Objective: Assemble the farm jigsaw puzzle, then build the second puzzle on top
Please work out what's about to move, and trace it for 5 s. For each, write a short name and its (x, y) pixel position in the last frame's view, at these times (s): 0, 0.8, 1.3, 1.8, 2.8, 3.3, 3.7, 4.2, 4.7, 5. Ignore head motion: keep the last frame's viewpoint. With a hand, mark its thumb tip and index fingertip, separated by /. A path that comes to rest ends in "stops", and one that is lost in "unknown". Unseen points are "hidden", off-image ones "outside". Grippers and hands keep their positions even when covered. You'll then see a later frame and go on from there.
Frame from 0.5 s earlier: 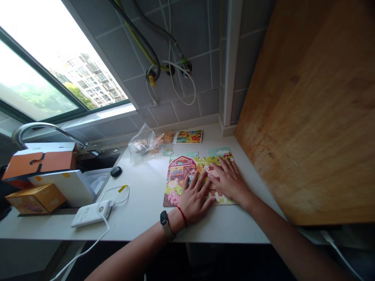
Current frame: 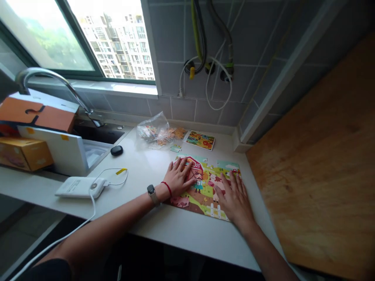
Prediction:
light green puzzle piece: (176, 148) (176, 148) (176, 148) (174, 149) (214, 162) (208, 161) (202, 158) (200, 157) (195, 158) (195, 158)
left hand: (195, 180)/(192, 163) (197, 178)/(198, 172) (198, 179)/(199, 172) stops
right hand: (217, 186)/(221, 174) (212, 180)/(212, 176) (175, 154)/(179, 148) (175, 146)/(183, 145) (211, 166)/(218, 163) (211, 164)/(208, 160) (210, 164)/(205, 164) (211, 166)/(204, 165) (213, 162)/(211, 157) (214, 162)/(211, 156)

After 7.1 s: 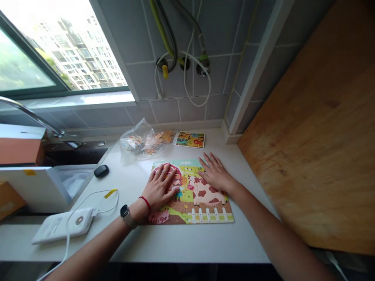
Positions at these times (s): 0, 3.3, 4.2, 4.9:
left hand: (176, 188)/(175, 169) (206, 179)/(202, 179) unknown
right hand: (198, 171)/(197, 159) (215, 155)/(194, 168) (132, 164)/(132, 165) unknown

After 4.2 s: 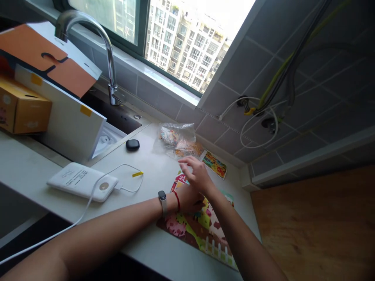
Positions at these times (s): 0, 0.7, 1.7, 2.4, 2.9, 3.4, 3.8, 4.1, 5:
clear plastic bag: (186, 148) hidden (193, 154) (194, 154) (194, 153) (193, 156) (193, 155) (193, 156) (194, 158)
bunch of pink and teal puzzle pieces: hidden hidden hidden hidden hidden (193, 163) (199, 164) (223, 179) (209, 208)

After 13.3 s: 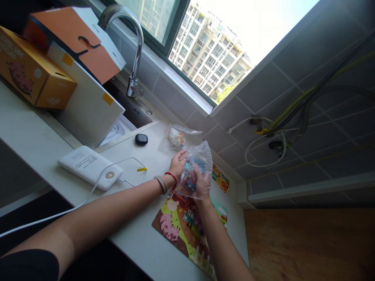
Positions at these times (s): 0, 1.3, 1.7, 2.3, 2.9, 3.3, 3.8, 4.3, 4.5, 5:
clear plastic bag: (196, 169) (199, 179) (195, 157) (193, 157) (192, 157) (194, 157) (234, 161) (222, 168) stops
bunch of blue and brown puzzle pieces: (196, 169) (199, 178) (198, 187) (189, 203) (180, 206) stops
left hand: (187, 160)/(187, 151) (193, 165)/(193, 165) (185, 149)/(181, 152) unknown
right hand: (196, 165)/(199, 164) (199, 170)/(201, 169) (198, 179)/(201, 180) (189, 204)/(189, 197) (190, 190)/(193, 185) (199, 187)/(201, 178) (227, 174)/(226, 170) (248, 201)/(246, 198) (243, 208)/(242, 206) (239, 214)/(232, 210)

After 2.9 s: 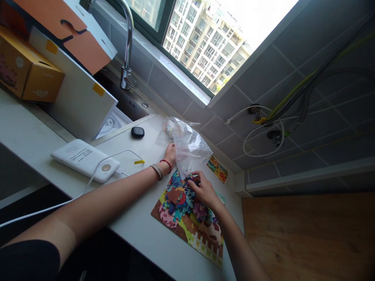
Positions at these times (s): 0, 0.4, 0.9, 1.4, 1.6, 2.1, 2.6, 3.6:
clear plastic bag: (190, 149) (192, 149) (232, 151) (221, 159) stops
left hand: (183, 145)/(178, 145) (185, 146)/(180, 147) (190, 151)/(192, 157) (191, 152)/(190, 159) (192, 154)/(191, 161) (195, 156)/(190, 162) (200, 160)/(190, 165) (170, 209)/(174, 190)
right hand: (188, 181)/(191, 176) (197, 177)/(199, 169) (225, 164)/(224, 161) (246, 190)/(243, 188) (240, 197)/(239, 194) (237, 202)/(229, 199) (237, 204)/(226, 200) (233, 204)/(223, 198)

